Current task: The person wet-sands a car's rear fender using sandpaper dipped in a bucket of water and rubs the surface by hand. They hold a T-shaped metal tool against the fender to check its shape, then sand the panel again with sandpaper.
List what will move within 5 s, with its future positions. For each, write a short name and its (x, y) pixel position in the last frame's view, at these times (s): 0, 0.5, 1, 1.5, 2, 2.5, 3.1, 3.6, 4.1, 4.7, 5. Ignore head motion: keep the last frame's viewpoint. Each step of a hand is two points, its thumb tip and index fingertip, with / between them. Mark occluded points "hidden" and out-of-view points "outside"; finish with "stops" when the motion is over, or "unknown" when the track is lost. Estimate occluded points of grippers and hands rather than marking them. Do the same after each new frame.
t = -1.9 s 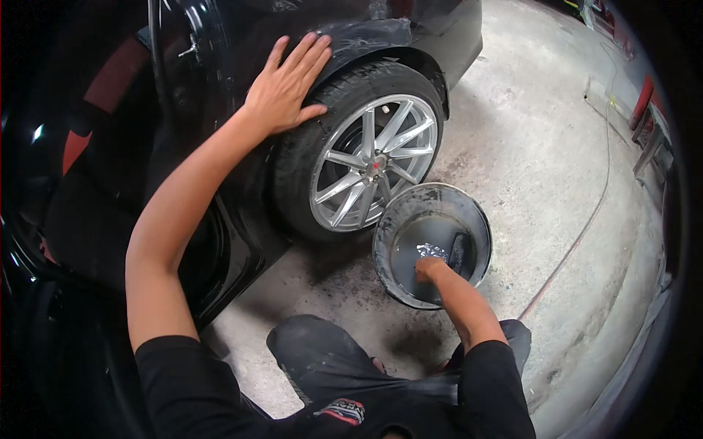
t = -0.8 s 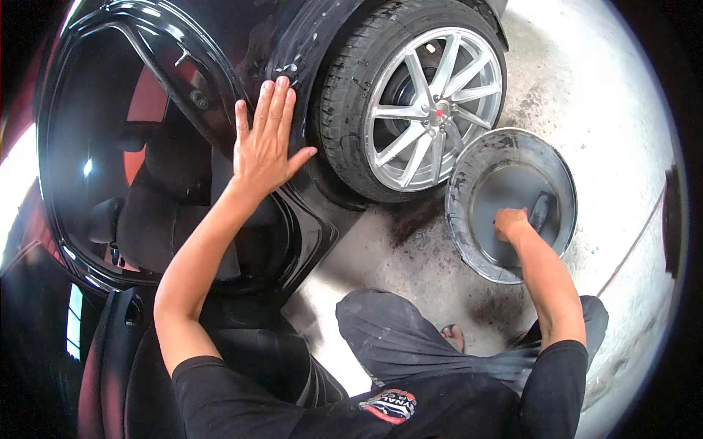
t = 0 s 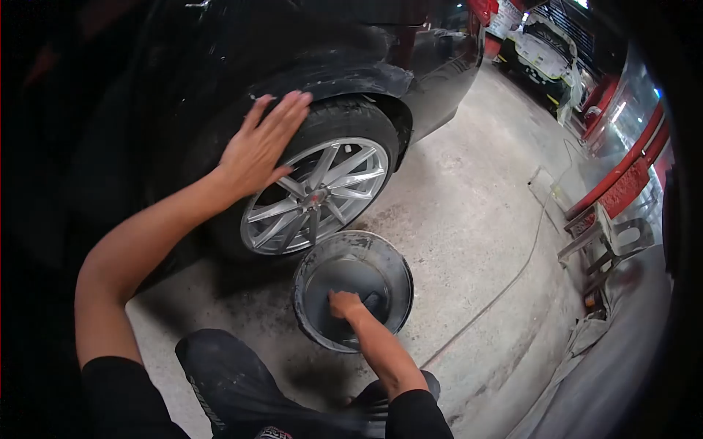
left hand: (290, 171)/(304, 109) (315, 127)/(345, 74) unknown
right hand: (333, 303)/(332, 297) (336, 304)/(336, 297) (337, 302)/(336, 296) (332, 301)/(332, 295) (331, 299)/(332, 293) (335, 302)/(335, 296) (332, 303)/(332, 298) (337, 300)/(337, 294) (336, 305)/(336, 301) (371, 273)/(380, 260) (477, 255)/(475, 255)

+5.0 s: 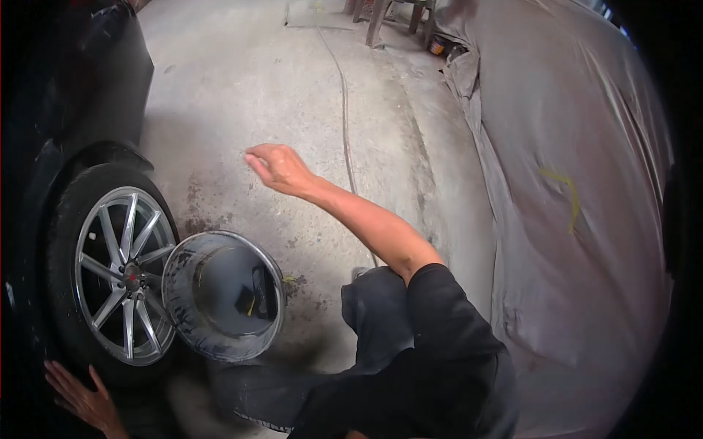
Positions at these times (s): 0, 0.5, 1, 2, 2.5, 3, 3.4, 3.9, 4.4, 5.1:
T-shaped metal tool: hidden hidden outside outside outside outside outside (135, 19) (96, 120) (129, 215)
left hand: (79, 366)/(52, 362) (90, 371)/(48, 357) (189, 362)/(163, 356) (334, 27)/(331, 48) (396, 15)/(414, 37) (520, 199)/(515, 267) (270, 411)/(173, 438) (121, 433)/(60, 386) (61, 351)/(32, 292) (51, 260)/(28, 212)
right hand: (245, 160)/(249, 158) (352, 141)/(356, 151) (499, 181)/(501, 194) outside outside outside outside (151, 24)/(144, 53) (93, 167)/(86, 207) (144, 271)/(144, 299)

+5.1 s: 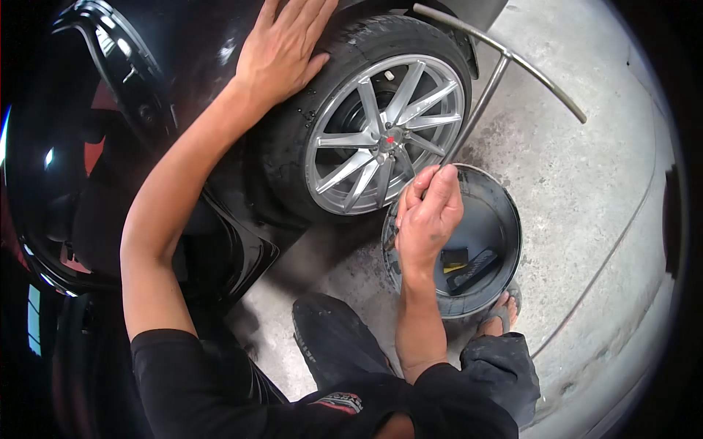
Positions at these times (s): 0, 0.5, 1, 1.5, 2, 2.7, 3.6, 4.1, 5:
T-shaped metal tool: (481, 105) (404, 117) (370, 127) (349, 158) (315, 130) (356, 139) (313, 120) (323, 58) (424, 98)
left hand: (331, 54)/outside (266, 156)/(245, 98) (276, 136)/(255, 72) (253, 189)/(230, 137) (254, 189)/(229, 136) unknown
right hand: (450, 167)/(417, 184) (375, 193)/(357, 214) (353, 200)/(341, 218) (317, 207)/(318, 217) (313, 194)/(318, 202) (321, 194)/(324, 201) (315, 192)/(311, 210) (326, 151)/(326, 151) (392, 166)/(371, 183)

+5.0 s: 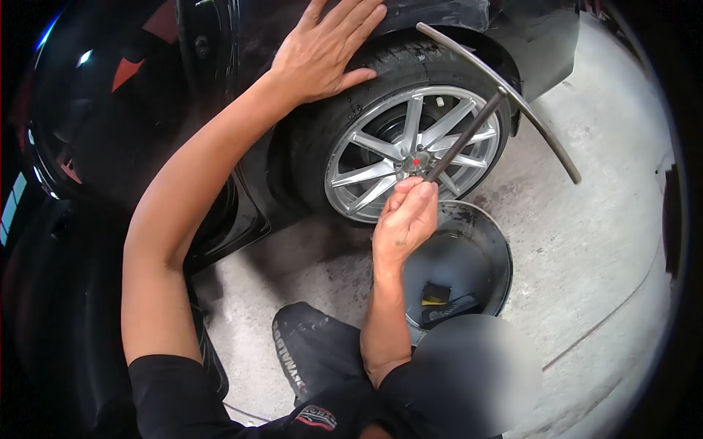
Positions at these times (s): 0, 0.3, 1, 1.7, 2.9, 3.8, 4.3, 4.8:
T-shaped metal tool: (472, 131) (400, 108) (408, 127) (355, 103) (360, 124) (367, 120) (425, 148) (403, 105)
left hand: (371, 72)/(374, 5) (306, 117)/(293, 55) unknown
right hand: (422, 181)/(396, 190) (371, 172)/(364, 183) (347, 174)/(349, 181) (343, 163)/(348, 173) (336, 182)/(338, 192) (343, 181)/(345, 191) (352, 180)/(353, 192) (369, 166)/(366, 182)

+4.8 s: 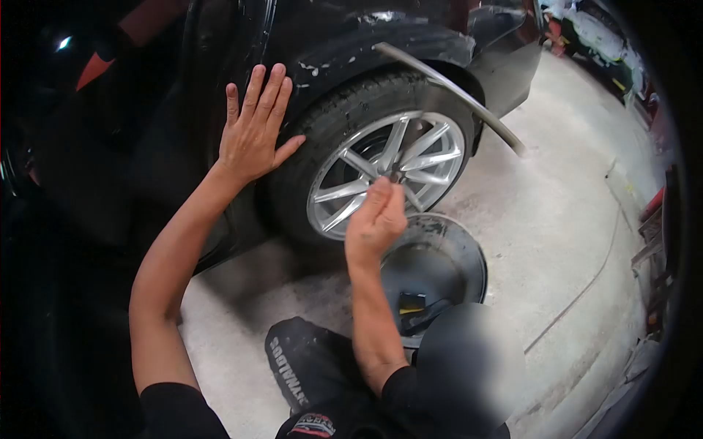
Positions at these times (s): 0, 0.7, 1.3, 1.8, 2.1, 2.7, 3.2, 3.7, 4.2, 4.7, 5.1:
T-shaped metal tool: (415, 126) (452, 159) (430, 149) (409, 145) (398, 148) (412, 145) (389, 125) (402, 159) (342, 115) (384, 119) (389, 135)
left hand: (303, 135)/(288, 75) (360, 95)/(387, 38) (291, 148)/(284, 83) (315, 109)/(307, 42) (288, 135)/(269, 70) (294, 134)/(284, 67) (296, 139)/(278, 82) (289, 134)/(254, 81) (291, 133)/(256, 81) unknown
right hand: (383, 177)/(376, 192) (432, 203)/(412, 213) (415, 201)/(398, 214) (397, 205)/(382, 220) (384, 210)/(370, 224) (395, 207)/(378, 221) (363, 194)/(354, 206) (347, 197)/(344, 205) (344, 183)/(344, 197) (343, 181)/(342, 193) (345, 191)/(343, 202)

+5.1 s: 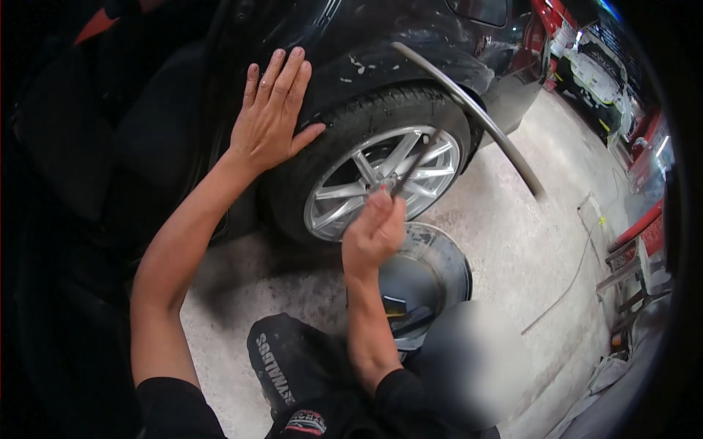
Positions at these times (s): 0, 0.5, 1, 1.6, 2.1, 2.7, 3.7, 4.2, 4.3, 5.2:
T-shaped metal tool: (428, 147) (459, 182) (398, 116) (481, 191) (488, 201) (474, 197) (408, 167) (418, 182) (450, 212) (422, 182)
right hand: (379, 192)/(371, 202) (381, 205)/(369, 213) (370, 183)/(367, 193) (428, 225)/(409, 234) (454, 227)/(436, 237) (440, 226)/(422, 236) (380, 217)/(366, 226) (368, 211)/(362, 219) (373, 214)/(366, 223) (369, 210)/(363, 221)

